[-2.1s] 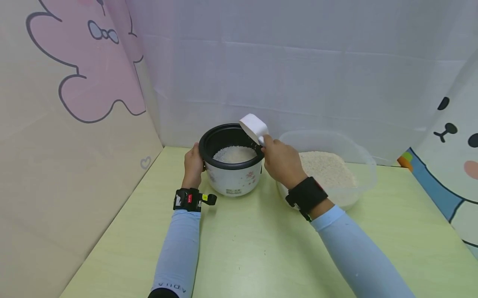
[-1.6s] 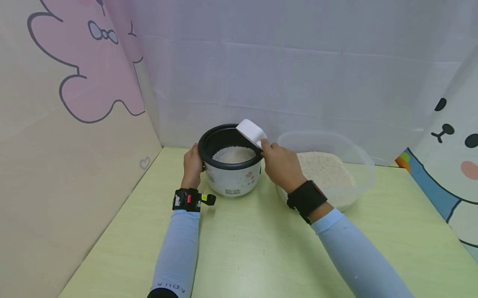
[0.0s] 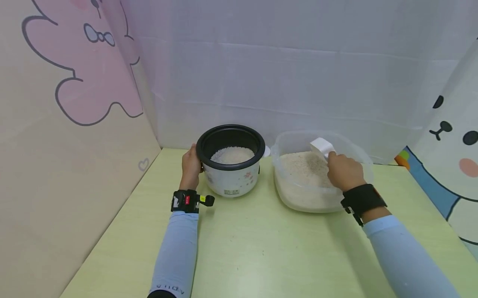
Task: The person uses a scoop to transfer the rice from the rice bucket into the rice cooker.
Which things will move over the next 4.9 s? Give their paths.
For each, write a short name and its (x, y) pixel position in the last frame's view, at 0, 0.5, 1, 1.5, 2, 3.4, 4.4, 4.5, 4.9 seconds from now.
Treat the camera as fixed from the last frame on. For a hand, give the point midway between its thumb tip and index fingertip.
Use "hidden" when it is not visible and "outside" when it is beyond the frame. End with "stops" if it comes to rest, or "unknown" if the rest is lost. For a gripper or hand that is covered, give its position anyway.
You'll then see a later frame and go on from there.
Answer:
white plastic rice scoop: (323, 147) (333, 152) (321, 163) (315, 168) (309, 172) (300, 174) (299, 169) stops
right hand: (331, 167) (337, 173) (330, 179) (324, 180) (320, 182) (314, 182) (314, 178) stops

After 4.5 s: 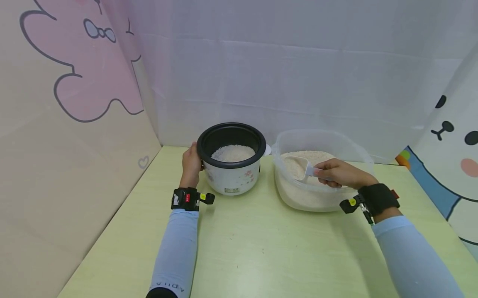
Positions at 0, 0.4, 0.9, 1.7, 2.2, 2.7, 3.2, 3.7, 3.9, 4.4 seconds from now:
white plastic rice scoop: (300, 167) (300, 166) (300, 163) (299, 143) (286, 134) (269, 127) (264, 126) (263, 123) (262, 123) (254, 123)
right hand: (315, 176) (316, 174) (318, 171) (312, 154) (299, 148) (280, 143) (271, 140) (266, 137) (264, 137) (258, 139)

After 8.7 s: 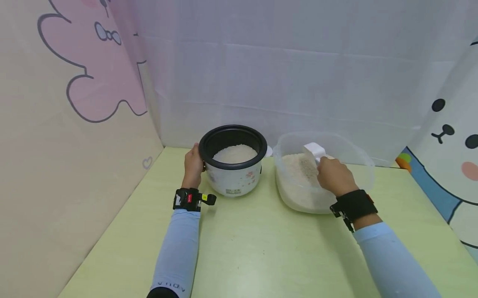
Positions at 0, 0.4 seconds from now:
white plastic rice scoop: (314, 152) (311, 166)

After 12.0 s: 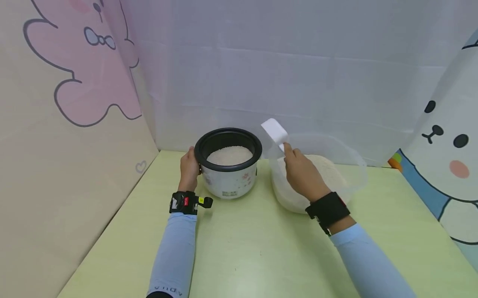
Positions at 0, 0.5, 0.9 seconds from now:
white plastic rice scoop: (274, 132) (298, 144) (300, 161)
right hand: (284, 153) (307, 159) (311, 175)

